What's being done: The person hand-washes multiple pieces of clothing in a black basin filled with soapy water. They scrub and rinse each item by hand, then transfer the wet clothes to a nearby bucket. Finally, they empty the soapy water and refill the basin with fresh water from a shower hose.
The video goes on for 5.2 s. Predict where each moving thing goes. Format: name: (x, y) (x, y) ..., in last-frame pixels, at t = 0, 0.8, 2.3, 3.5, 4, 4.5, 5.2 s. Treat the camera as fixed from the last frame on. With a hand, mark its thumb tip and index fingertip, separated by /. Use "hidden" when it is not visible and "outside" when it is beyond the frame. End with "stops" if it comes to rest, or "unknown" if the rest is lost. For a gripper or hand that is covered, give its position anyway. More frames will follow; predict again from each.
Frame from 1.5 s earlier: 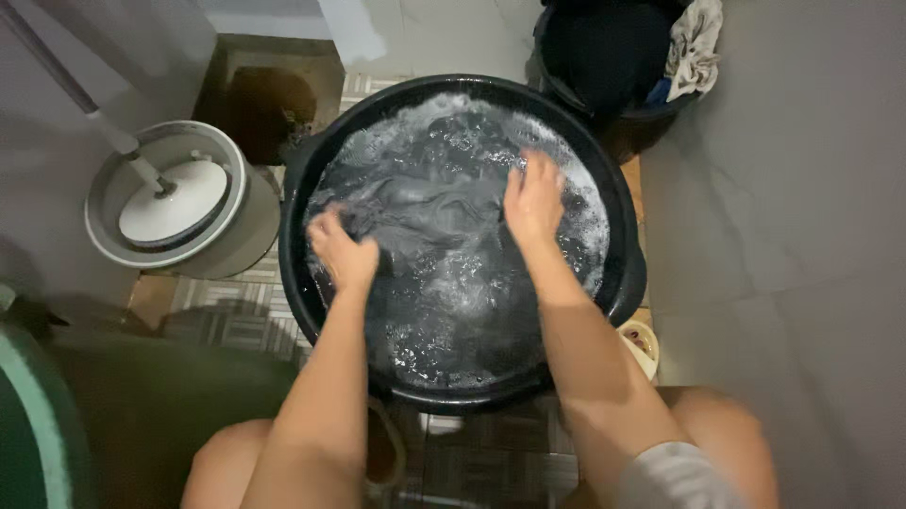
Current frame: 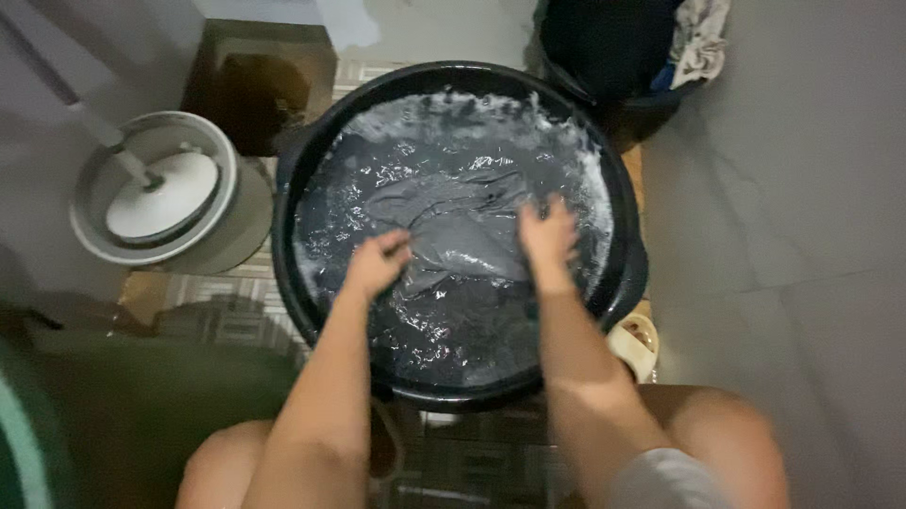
gray garment: (456, 229) (407, 246) (418, 258) (448, 227) (423, 271) (418, 235) (444, 290)
left hand: (406, 255)/(402, 229) (393, 237)/(412, 233) (396, 250)/(404, 242) (412, 275)/(412, 233) (407, 236)/(398, 235) (408, 221)/(422, 220) (423, 299)/(402, 262)
right hand: (514, 207)/(538, 194) (360, 293)/(380, 294) (441, 266)/(450, 263) (516, 216)/(547, 200) (476, 268)/(483, 273) (411, 225)/(427, 229) (473, 290)/(495, 270)

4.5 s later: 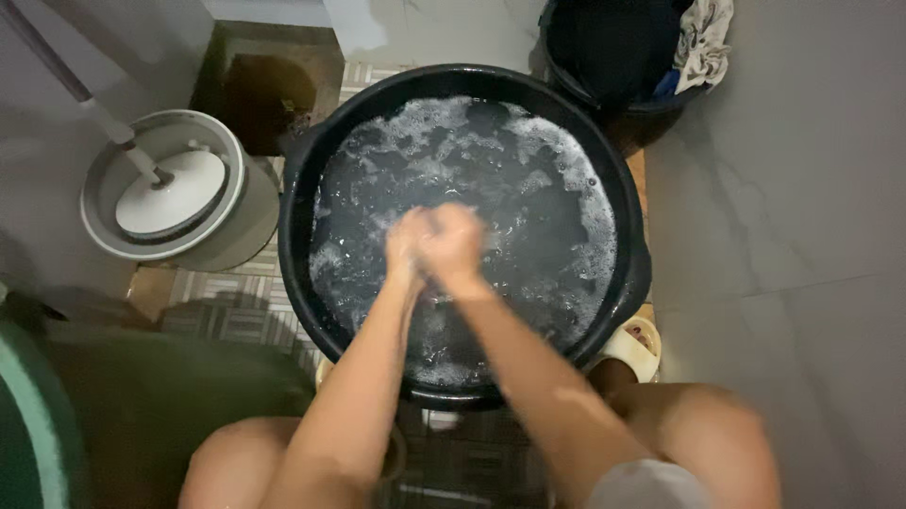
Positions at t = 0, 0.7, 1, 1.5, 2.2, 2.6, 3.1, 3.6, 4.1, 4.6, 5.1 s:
gray garment: (425, 233) (449, 289) (453, 270) (424, 245) (426, 215) (442, 200) (449, 228) (464, 205) (698, 22) (697, 31) (697, 31)
black garment with red trim: hidden hidden hidden hidden hidden hidden hidden hidden hidden (405, 309) (437, 212)
left hand: (413, 219)/(426, 217) (426, 297)/(406, 260) (439, 295)/(421, 235) (440, 251)/(416, 216) (377, 202)/(404, 179) (450, 188)/(425, 155) (462, 210)/(467, 217) (447, 203)/(464, 225) (464, 307)/(454, 273) (415, 284)/(416, 270) (425, 173)/(429, 159)
right hand: (418, 223)/(433, 227) (475, 289)/(498, 270) (479, 282)/(502, 280) (424, 205)/(430, 211) (469, 168)/(458, 167) (471, 165)/(441, 171) (388, 278)/(385, 273) (465, 208)/(478, 198) (686, 56)/(718, 43) (540, 148)/(556, 134) (448, 194)/(443, 195)

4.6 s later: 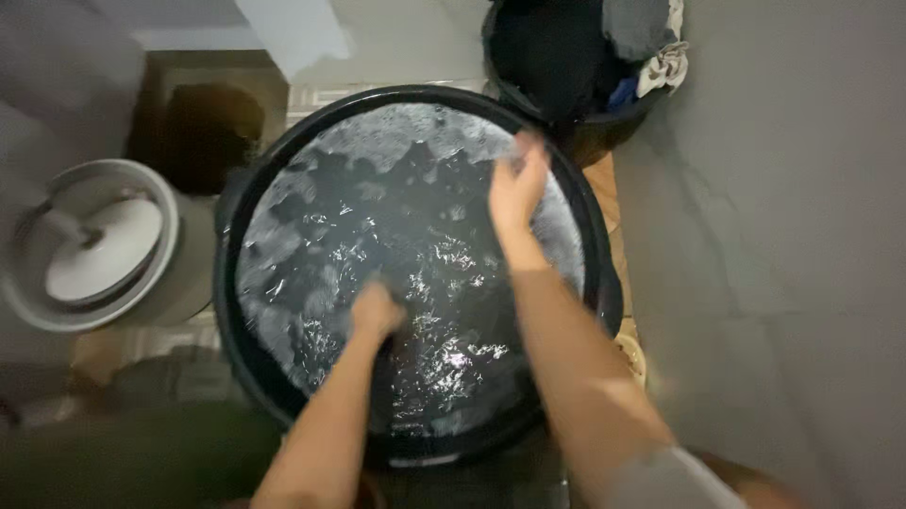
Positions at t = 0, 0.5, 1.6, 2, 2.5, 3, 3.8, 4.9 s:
black garment with red trim: (388, 339) (401, 244) (410, 273) (389, 275) (429, 280) (402, 309) (403, 283) (348, 200)
left hand: (395, 312)/(394, 297) (384, 203)/(389, 185) (395, 288)/(391, 281) (372, 259)/(391, 258) (404, 283)/(402, 261) (388, 293)/(377, 280) (408, 328)/(397, 282) (304, 173)/(346, 156)
right hand: (506, 158)/(522, 142) (408, 228)/(403, 228) (443, 300)/(457, 296) (355, 289)/(372, 301) (473, 264)/(501, 238) (423, 300)/(429, 296) (437, 292)/(451, 277) (355, 145)/(363, 146)

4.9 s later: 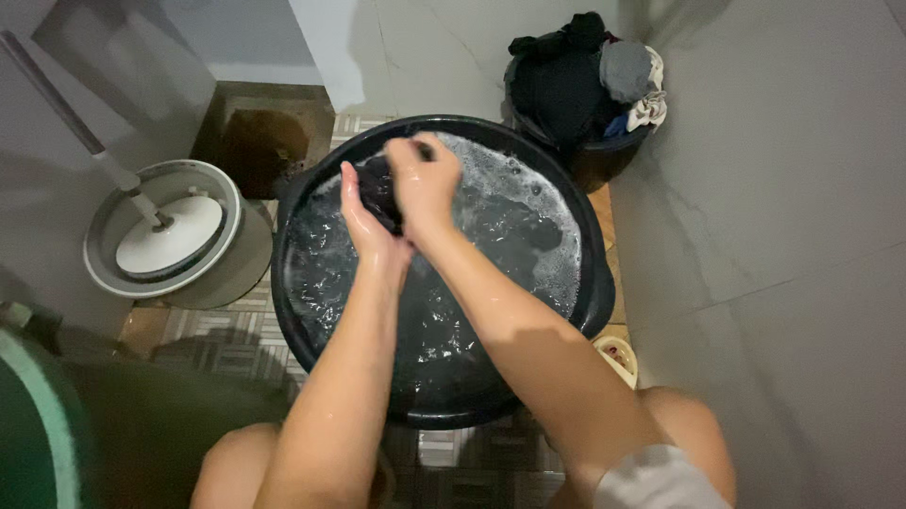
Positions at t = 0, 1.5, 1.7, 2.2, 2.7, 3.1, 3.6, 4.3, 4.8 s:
black garment with red trim: (382, 191) (548, 48) stops
dark green garment: hidden hidden hidden hidden (418, 237) (382, 260) (436, 268) (390, 276) (455, 261)
left hand: (352, 165)/(384, 157) (414, 352)/(420, 326) (399, 340)/(403, 320) (398, 350)/(391, 340) (383, 194)/(393, 204) (389, 257)/(408, 247) (400, 297)/(406, 279) (350, 277)/(366, 267) (410, 250)/(399, 244)
right hand: (394, 146)/(399, 148) (455, 257)/(467, 228) (458, 294)/(473, 271) (440, 317)/(451, 302) (453, 239)/(438, 241) (394, 238)/(412, 251) (458, 286)/(479, 247) (327, 309)/(339, 299) (504, 222)/(519, 222)

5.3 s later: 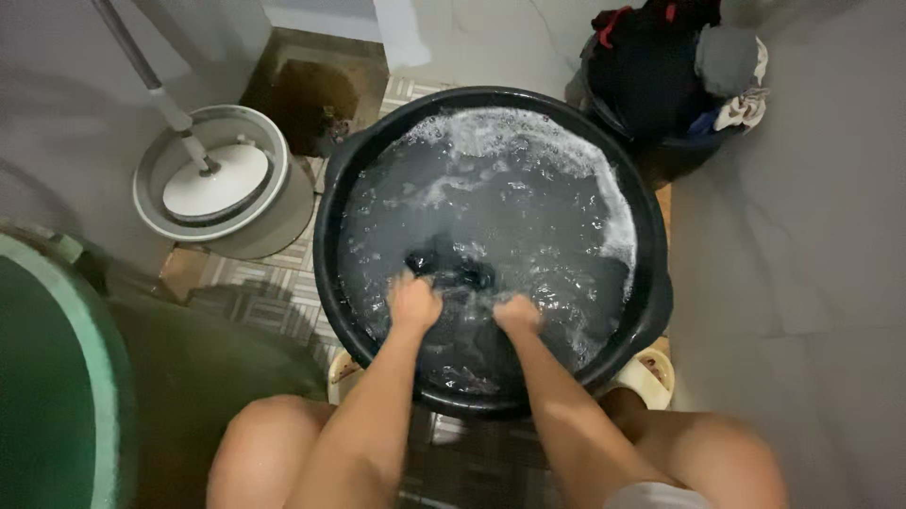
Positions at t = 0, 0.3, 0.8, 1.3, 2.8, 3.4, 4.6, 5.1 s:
dark green garment: (453, 271) (416, 255) (465, 240) (478, 242) (464, 222) (420, 223) (421, 176) (462, 256)
left hand: (439, 292)/(431, 276) (407, 252)/(405, 241) (452, 212)/(454, 212) (430, 280)/(435, 256) (435, 271)/(433, 243) (445, 252)/(419, 209) (386, 126)/(407, 149) (507, 235)/(489, 240)
right hand: (479, 292)/(494, 278) (403, 272)/(411, 266) (484, 180)/(492, 194) (500, 243)/(526, 218) (492, 231)/(524, 221) (418, 210)/(427, 199) (440, 140)/(448, 146) (431, 296)/(428, 292)

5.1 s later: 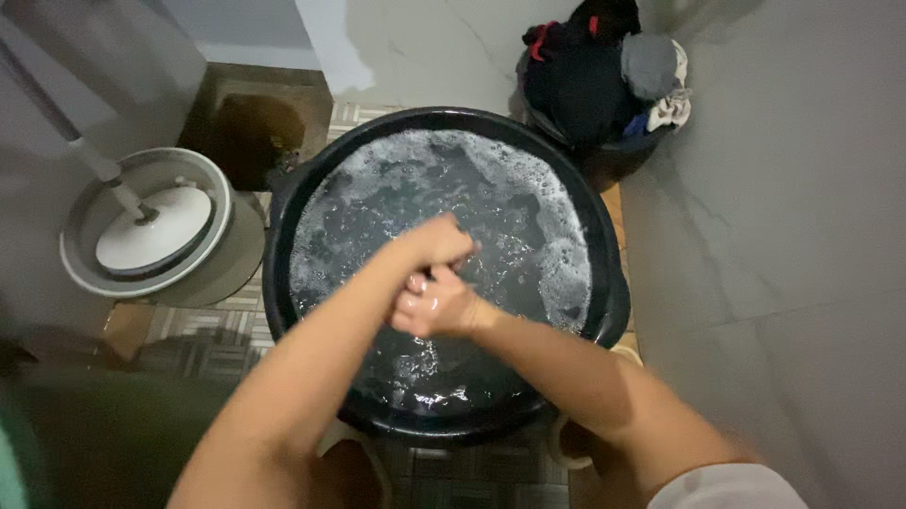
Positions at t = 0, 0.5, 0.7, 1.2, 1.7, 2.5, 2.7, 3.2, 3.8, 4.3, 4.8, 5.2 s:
dark green garment: (432, 271) (486, 108) (615, 15) (613, 43) stops
blue garment: hidden hidden hidden hidden (428, 260) (471, 259) (456, 258) (409, 280) (447, 274) (428, 249) (405, 258) (434, 268)
left hand: (474, 246)/(457, 253) (404, 167)/(413, 181) (441, 224)/(411, 201) (431, 347)/(423, 322) (442, 245)/(448, 229) (441, 239)/(447, 241) (416, 268)/(407, 260) (391, 269)/(386, 262) (430, 230)/(440, 238) (416, 309)/(409, 277) (377, 242)/(408, 238) (409, 217)/(422, 227)
right hand: (405, 315)/(402, 311) (507, 157)/(507, 150) (595, 72)/(613, 47) (579, 112)/(598, 56) (485, 237)/(496, 230) (476, 192)/(491, 207) (485, 222)/(508, 208) (443, 278)/(455, 276) (467, 208)/(479, 222) (443, 301)/(448, 269) (383, 217)/(394, 213) (459, 206)/(474, 208)

